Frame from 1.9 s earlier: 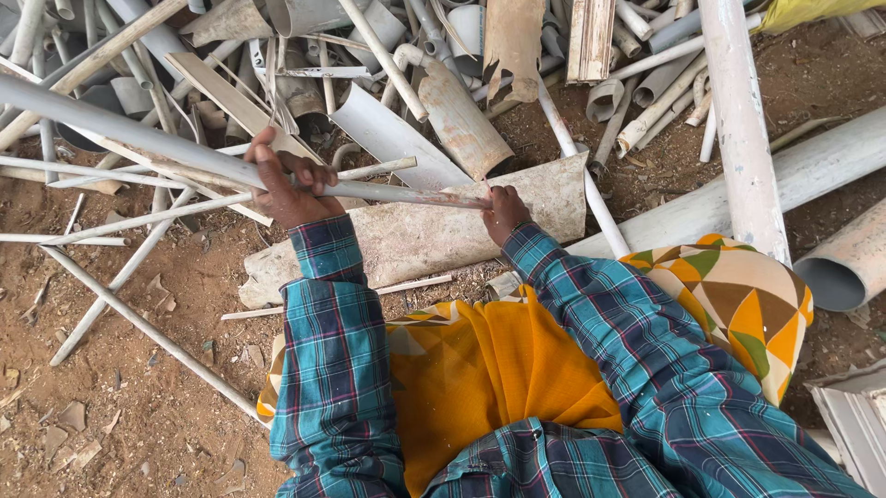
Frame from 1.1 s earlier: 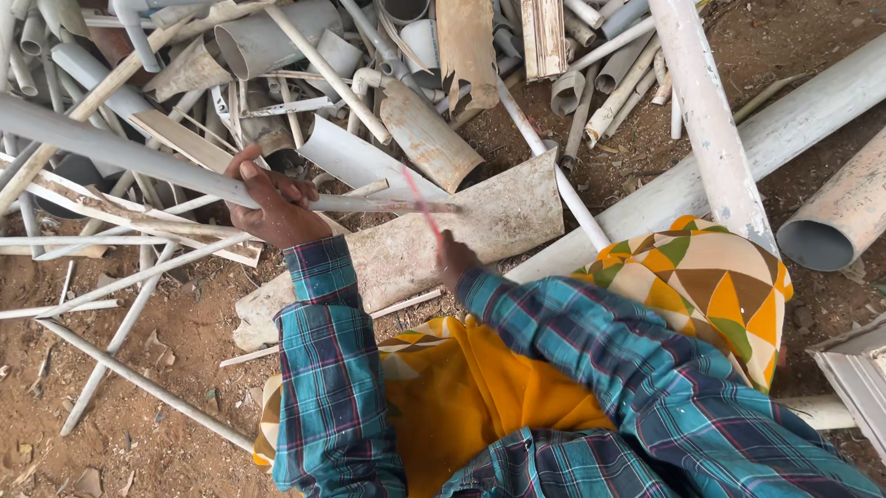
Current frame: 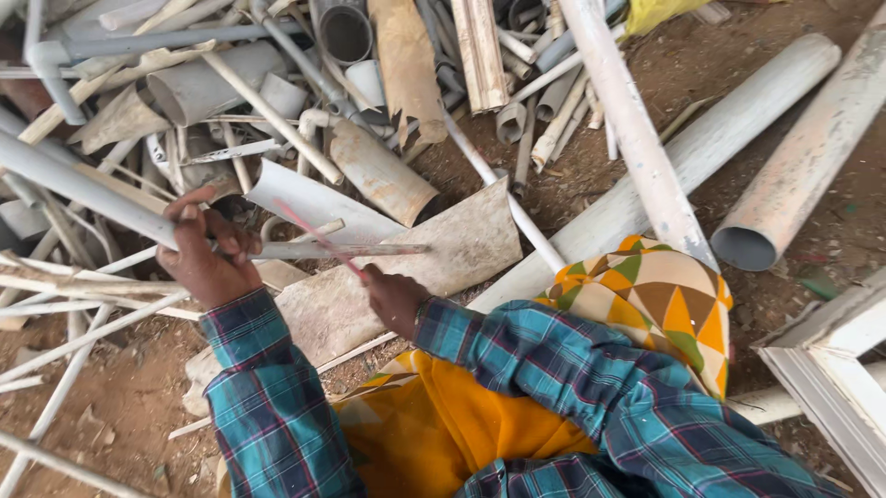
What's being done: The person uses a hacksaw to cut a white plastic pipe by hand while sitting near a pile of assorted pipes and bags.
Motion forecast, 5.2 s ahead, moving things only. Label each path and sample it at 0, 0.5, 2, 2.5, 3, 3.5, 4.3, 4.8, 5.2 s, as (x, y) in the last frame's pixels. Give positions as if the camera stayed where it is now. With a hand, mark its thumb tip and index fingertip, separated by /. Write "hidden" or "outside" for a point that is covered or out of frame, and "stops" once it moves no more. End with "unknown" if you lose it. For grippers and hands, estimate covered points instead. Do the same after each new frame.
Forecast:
long grey-white plastic pipe: (166, 232) (163, 243) (147, 269) (153, 271) (153, 276) (159, 271) (164, 278) (169, 272) (164, 267)
red hacksaw blade: (321, 241) (315, 242) (417, 246) (378, 242) (348, 238) (308, 238) (371, 238) (323, 233) (382, 229)
left hand: (185, 207)/(205, 197) (179, 219)/(197, 208) (186, 251)/(206, 231) (198, 252)/(216, 231) (187, 255)/(207, 233) (203, 253)/(223, 236) (208, 254)/(231, 237) (204, 238)/(224, 229) (182, 233)/(186, 224)
right hand: (381, 293)/(378, 274) (384, 289)/(373, 266) (405, 275)/(403, 264) (398, 273)/(399, 276) (387, 263)/(396, 282) (365, 267)/(375, 274) (400, 258)/(413, 271) (371, 266)/(383, 278) (400, 260)/(403, 265)

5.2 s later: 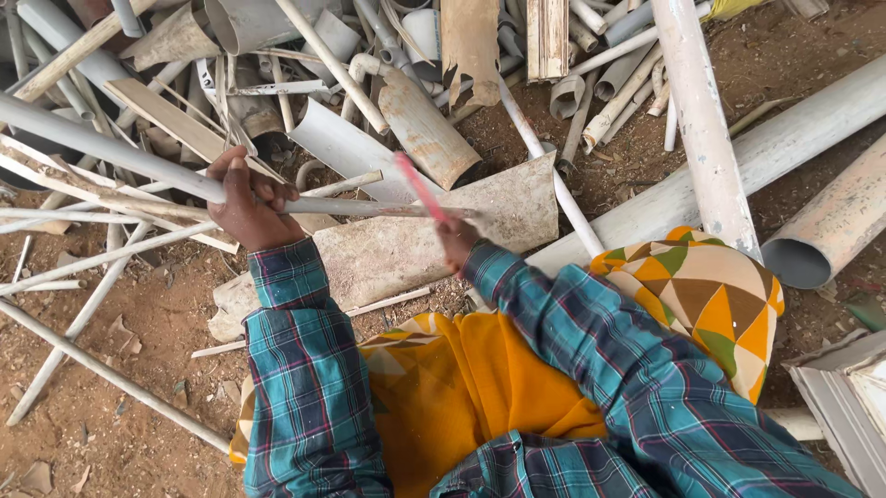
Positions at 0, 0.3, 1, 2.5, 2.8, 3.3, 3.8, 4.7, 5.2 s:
long grey-white plastic pipe: (215, 191) (217, 196) (235, 209) (224, 189) (233, 209) (235, 211) (223, 206) stops
red hacksaw blade: (421, 190) (425, 183) (392, 187) (437, 187) (379, 183) (363, 190) (410, 189) (402, 188) (426, 186)
left hand: (235, 160)/(240, 152) (237, 171)/(230, 159) (239, 170)/(246, 166) (239, 159)/(251, 153) (244, 178)/(243, 171) (246, 183)/(243, 177) (230, 177)/(222, 166) (237, 169)/(233, 157) (239, 172)/(238, 161)
right hand: (434, 222)/(436, 229) (440, 224)/(439, 229) (414, 234)/(412, 243) (441, 222)/(441, 228) (408, 240)/(405, 239) (397, 243)/(397, 248) (421, 236)/(420, 237) (431, 227)/(434, 234) (441, 217)/(446, 229)

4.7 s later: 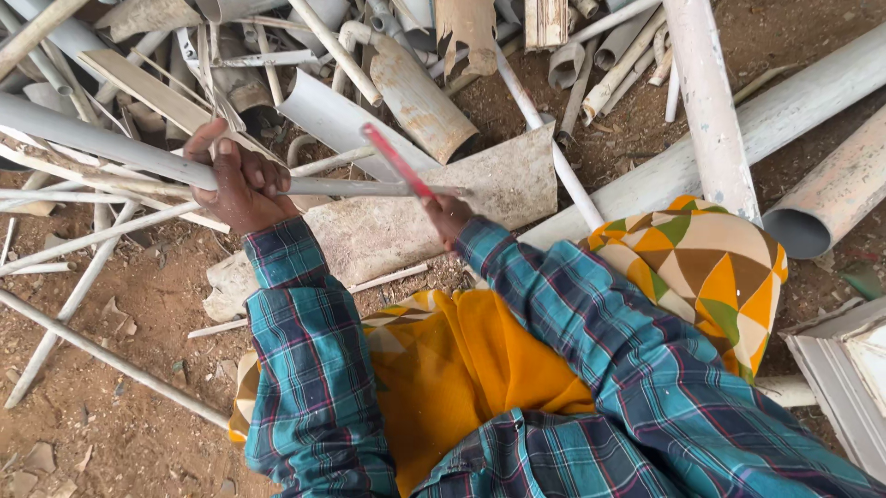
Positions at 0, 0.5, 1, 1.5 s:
long grey-white plastic pipe: (208, 177) (209, 179) (197, 184) (202, 204)
red hacksaw blade: (399, 163) (424, 161) (440, 171) (448, 169)
left hand: (222, 145)/(217, 132) (224, 148)/(222, 136) (221, 152)/(221, 140) (208, 175)/(199, 167)
right hand: (429, 203)/(432, 211) (439, 193)/(445, 205) (449, 198)/(451, 213) (453, 201)/(457, 211)

